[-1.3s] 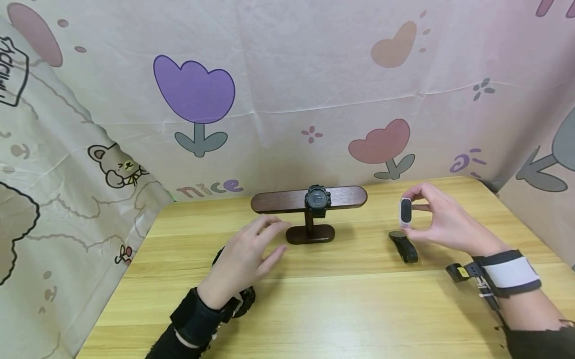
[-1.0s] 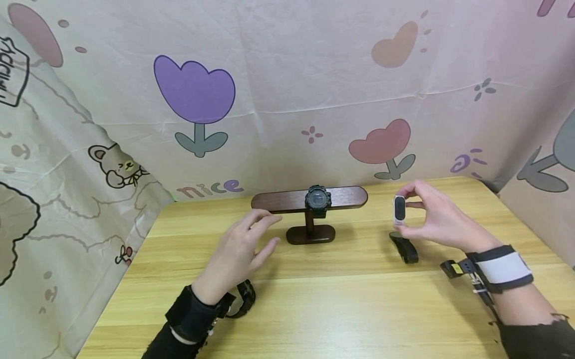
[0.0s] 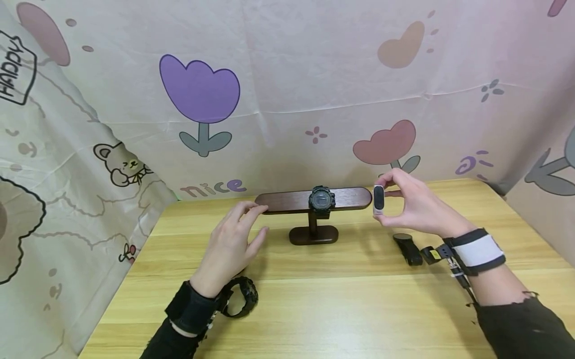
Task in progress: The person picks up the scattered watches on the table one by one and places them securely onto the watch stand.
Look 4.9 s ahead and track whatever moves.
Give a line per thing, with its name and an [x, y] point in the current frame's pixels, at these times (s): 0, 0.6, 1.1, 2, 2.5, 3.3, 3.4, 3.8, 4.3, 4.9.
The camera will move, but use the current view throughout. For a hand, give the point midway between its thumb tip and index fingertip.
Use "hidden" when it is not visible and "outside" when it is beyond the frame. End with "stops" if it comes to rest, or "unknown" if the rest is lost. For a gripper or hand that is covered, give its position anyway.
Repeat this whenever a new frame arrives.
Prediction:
white fitness band with black screen: [378, 199] [365, 198] [354, 199] [341, 200] stops
left hand: [269, 220] [268, 218] [267, 218] [267, 218] [268, 218] [270, 219] [270, 219] [270, 219] [273, 221] [282, 227]
right hand: [384, 203] [372, 203] [361, 204] [347, 205] [346, 204] [345, 204] [344, 204] [346, 204] [360, 204] [383, 205]

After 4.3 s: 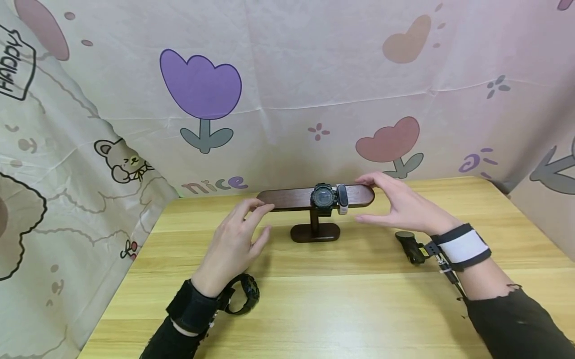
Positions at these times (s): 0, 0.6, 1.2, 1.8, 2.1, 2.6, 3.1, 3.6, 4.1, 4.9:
left hand: [274, 219] [284, 225] [304, 241] [323, 261] stops
right hand: [362, 202] [386, 203] [410, 219] [416, 233] [414, 238] [416, 240] [411, 247] [412, 243] [409, 247] [409, 251]

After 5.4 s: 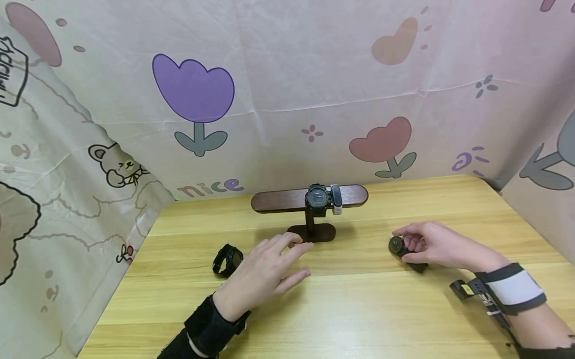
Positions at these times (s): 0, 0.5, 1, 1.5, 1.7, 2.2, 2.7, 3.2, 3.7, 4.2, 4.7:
slim black analog watch: [400, 247] [398, 249] [398, 247] [397, 247] [397, 247] [396, 245] [395, 240] [394, 234] [393, 228] [392, 222] [391, 215]
left hand: [317, 262] [317, 262] [316, 262] [315, 262] [315, 262] [314, 261] [311, 258] [308, 256] [303, 251] [298, 246] [291, 242]
right hand: [405, 252] [401, 252] [398, 252] [398, 252] [399, 252] [399, 249] [399, 243] [398, 237] [399, 233] [396, 227] [397, 221]

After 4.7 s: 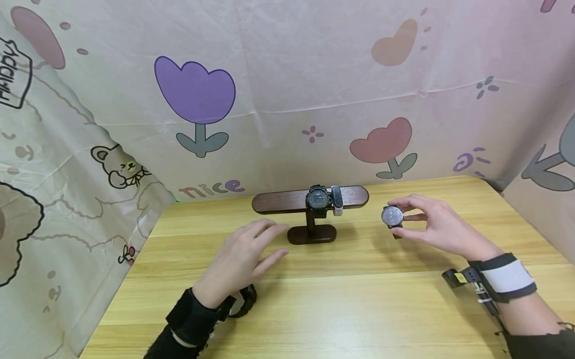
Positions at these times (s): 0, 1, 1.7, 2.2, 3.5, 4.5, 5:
slim black analog watch: [392, 216] [387, 203] [382, 195] [376, 193] [364, 193] [358, 194] [355, 194]
left hand: [292, 243] [278, 232] [266, 223] [262, 219] [257, 216] [257, 209] [257, 209]
right hand: [397, 222] [392, 206] [387, 199] [380, 197] [369, 195] [362, 198] [359, 198]

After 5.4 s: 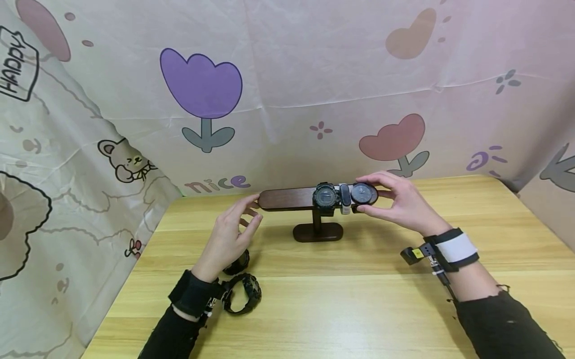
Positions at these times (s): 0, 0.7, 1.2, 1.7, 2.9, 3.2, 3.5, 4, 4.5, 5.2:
chunky black digital watch: [242, 294] [242, 294] [242, 294] [242, 294] [245, 290] [246, 290] [246, 290] [249, 289] [251, 288] [255, 281]
left hand: [263, 207] [264, 208] [266, 218] [263, 251] [252, 289] [253, 290] [253, 291] [255, 292] [254, 299] [257, 291]
right hand: [365, 197] [363, 197] [365, 195] [366, 194] [335, 234] [322, 253] [316, 263] [308, 275] stops

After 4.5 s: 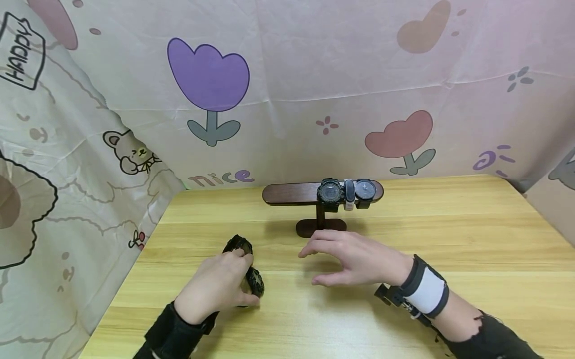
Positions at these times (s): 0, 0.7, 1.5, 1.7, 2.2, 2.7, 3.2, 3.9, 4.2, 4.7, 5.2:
chunky black digital watch: [254, 282] [259, 276] [274, 256] [278, 255] [287, 256] [288, 259] [288, 260] [272, 244] [262, 228] [250, 215] [247, 206]
left hand: [257, 293] [260, 285] [279, 261] [281, 260] [290, 261] [294, 263] [295, 264] [279, 247] [267, 231] [254, 218] [251, 210]
right hand: [310, 274] [311, 272] [308, 263] [305, 261] [295, 262] [295, 259] [296, 261] [320, 238] [344, 217] [375, 195] [381, 192]

